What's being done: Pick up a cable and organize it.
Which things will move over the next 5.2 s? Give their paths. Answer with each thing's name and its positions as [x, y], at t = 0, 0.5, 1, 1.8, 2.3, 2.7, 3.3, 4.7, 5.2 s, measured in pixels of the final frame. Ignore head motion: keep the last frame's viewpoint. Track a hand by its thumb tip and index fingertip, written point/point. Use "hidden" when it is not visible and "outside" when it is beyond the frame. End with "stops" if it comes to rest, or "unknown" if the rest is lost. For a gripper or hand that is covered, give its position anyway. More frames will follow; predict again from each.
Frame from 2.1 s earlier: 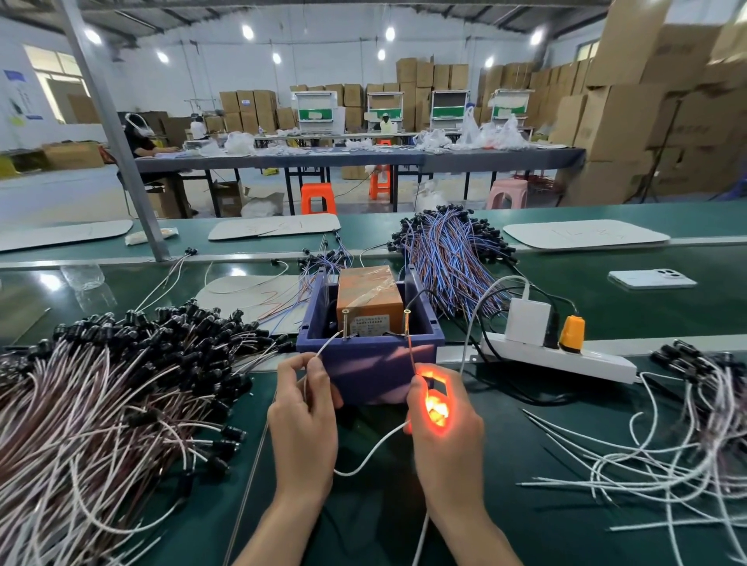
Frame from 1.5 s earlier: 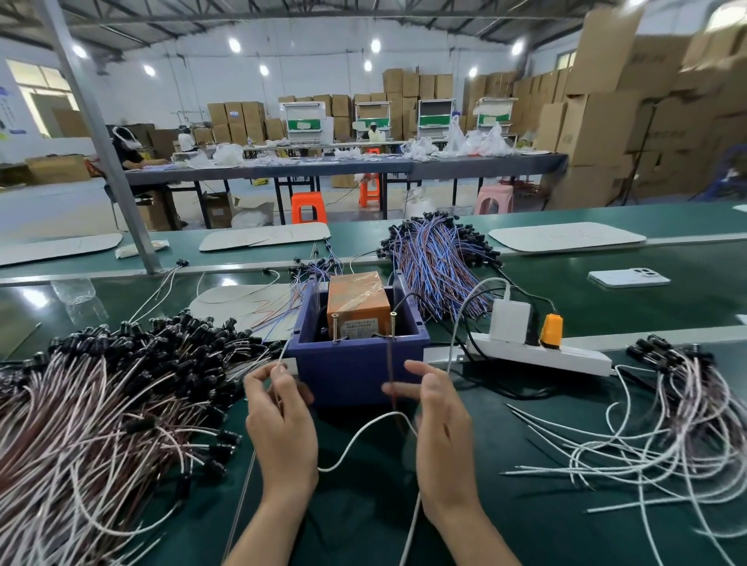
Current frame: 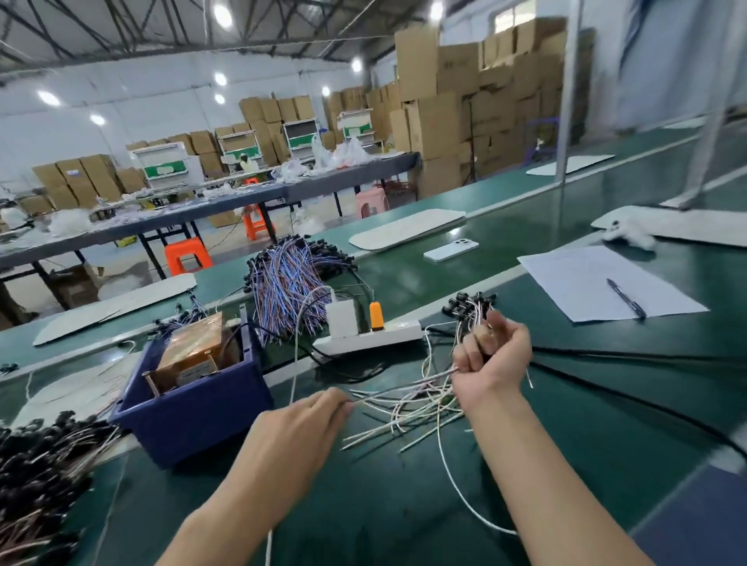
white and brown cable with black lamp socket: [430, 378] [454, 287] [460, 343] hidden hidden hidden hidden hidden hidden
white and brown cable with black lamp socket: hidden hidden hidden hidden hidden hidden outside [130, 456] [161, 476]
left hand: [353, 401]/[349, 401] [429, 292]/[437, 311] [442, 328]/[430, 330] [108, 512]/[104, 496] [109, 514]/[93, 497] [97, 515]/[88, 499] outside [226, 501]/[225, 429] [180, 478]/[190, 451]
right hand: [494, 326]/[489, 319] [554, 314]/[530, 314] [484, 332]/[464, 320] [198, 464]/[172, 472] [209, 460]/[178, 473] [211, 461]/[179, 474] [210, 463]/[179, 475] [218, 418]/[192, 428] [282, 390]/[276, 431]

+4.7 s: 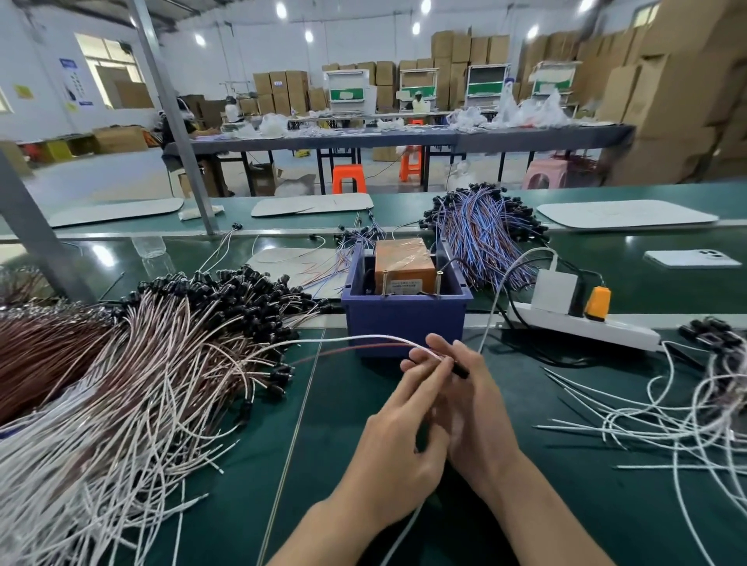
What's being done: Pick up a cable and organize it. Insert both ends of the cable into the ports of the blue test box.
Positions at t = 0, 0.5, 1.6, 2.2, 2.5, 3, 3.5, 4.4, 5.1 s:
white and brown cable with black lamp socket: [368, 340] [378, 368] [436, 416] [431, 387] [422, 411] [421, 417] stops
left hand: [436, 420]/[451, 355] [393, 377]/[411, 358] [452, 433]/[466, 405] [408, 380]/[427, 362] [404, 378]/[419, 360] [414, 385]/[420, 339] [302, 346]/[315, 328] [345, 313]/[352, 310] [369, 322]/[373, 314]
right hand: [451, 342]/[422, 340] [498, 341]/[498, 380] [501, 346]/[514, 397] [488, 348]/[501, 378] [446, 347]/[418, 346] [410, 378]/[389, 377] [483, 344]/[461, 350] [461, 322]/[461, 297] [459, 323]/[449, 309]

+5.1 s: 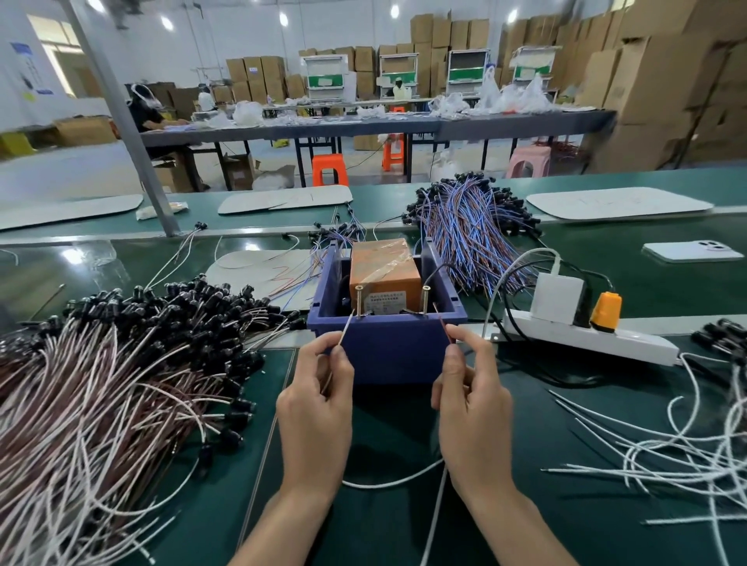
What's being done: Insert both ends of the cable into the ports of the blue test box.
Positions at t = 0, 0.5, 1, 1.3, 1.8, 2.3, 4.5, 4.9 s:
white and brown cable with black lamp socket: [411, 476] [408, 479] [410, 479] [410, 478] [424, 472] [463, 482] [720, 436] outside
left hand: [341, 353]/[346, 342] [343, 353]/[348, 344] [344, 353]/[348, 343] [340, 351]/[348, 342] [294, 347]/[304, 343] [398, 411]/[400, 364] [730, 413]/[681, 418] outside/[745, 450]
right hand: [452, 353]/[440, 332] [448, 353]/[435, 335] [450, 356]/[436, 334] [450, 351]/[436, 337] [545, 350]/[477, 335] [563, 379]/[490, 361] unknown

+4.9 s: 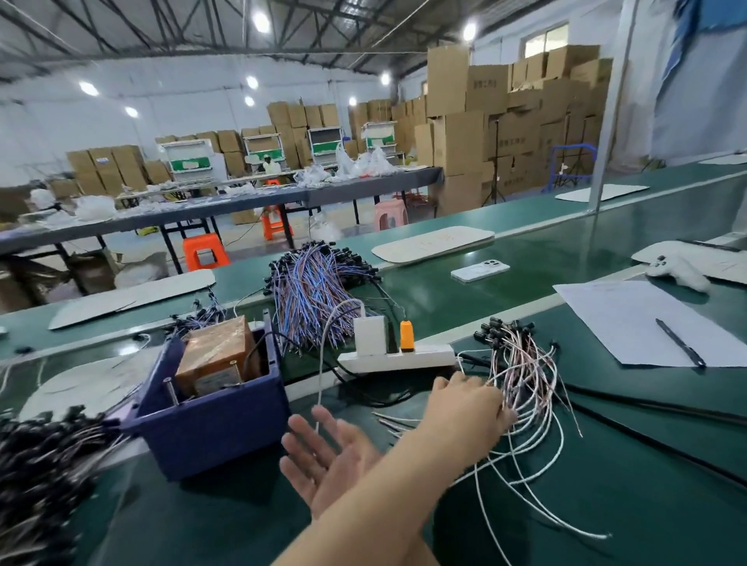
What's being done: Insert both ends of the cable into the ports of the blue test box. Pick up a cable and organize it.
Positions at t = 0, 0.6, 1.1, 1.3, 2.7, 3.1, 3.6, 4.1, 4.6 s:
white and brown cable with black lamp socket: hidden hidden hidden hidden [81, 542] [142, 547] [190, 498] [204, 509] [189, 544]
left hand: [509, 408]/[489, 409] [152, 504]/[154, 496] [49, 547]/[66, 509] [53, 553]/[71, 516] [182, 490]/[188, 467] [239, 535]/[252, 460] [203, 488]/[213, 456] [165, 487]/[174, 465] [161, 494]/[172, 463]

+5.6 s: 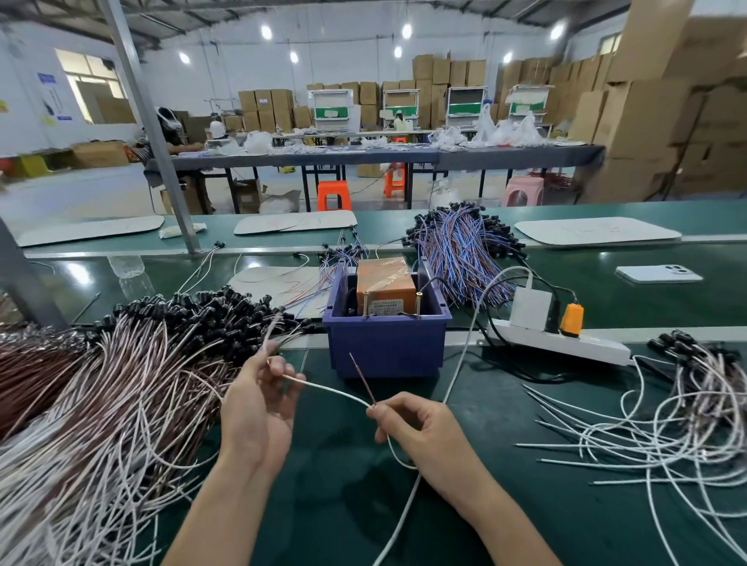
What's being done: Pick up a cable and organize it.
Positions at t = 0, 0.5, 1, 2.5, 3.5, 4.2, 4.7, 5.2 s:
white and brown cable with black lamp socket: [362, 401] [389, 456] [397, 457] [398, 444] [402, 433] stops
left hand: [268, 349]/[279, 344] [266, 363]/[274, 370] [282, 362]/[294, 380] [301, 352]/[313, 359] [328, 347]/[335, 355] stops
right hand: [375, 405]/[368, 417] [423, 378]/[411, 388] [455, 367]/[439, 363] [442, 349]/[426, 351] [436, 348]/[430, 340] [436, 349]/[430, 336] [433, 350]/[427, 338] [431, 351]/[425, 341]

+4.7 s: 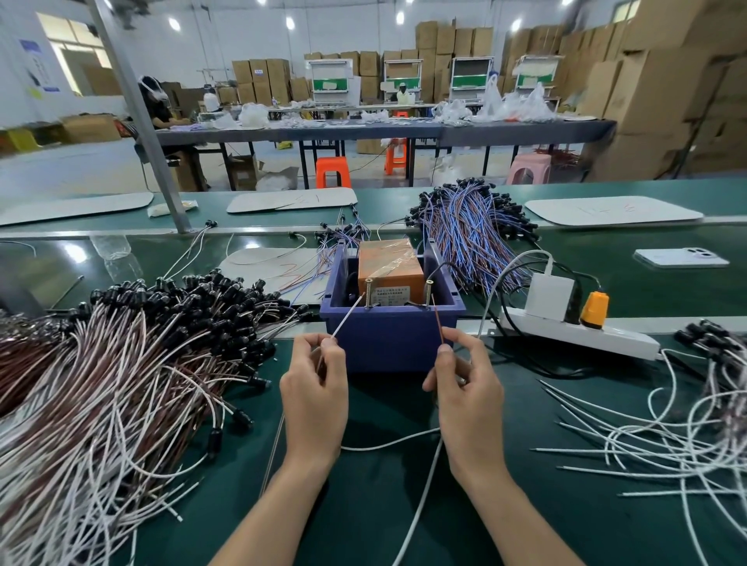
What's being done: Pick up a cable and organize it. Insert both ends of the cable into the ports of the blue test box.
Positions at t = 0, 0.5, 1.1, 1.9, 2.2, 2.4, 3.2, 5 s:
white and brown cable with black lamp socket: [406, 438] [406, 437] [406, 438] [405, 439] [409, 440] [408, 440] [450, 463] [729, 422]
left hand: [329, 343]/[338, 350] [330, 343]/[339, 349] [329, 343]/[339, 349] [316, 340]/[329, 351] [312, 342]/[325, 353] [301, 346]/[316, 354] [433, 415]/[434, 363] outside/[741, 365]
right hand: [443, 344]/[436, 331] [440, 346]/[433, 335] [441, 347]/[434, 331] [442, 346]/[436, 333] [451, 350]/[445, 337] [452, 355]/[443, 343] [499, 371]/[480, 408] unknown

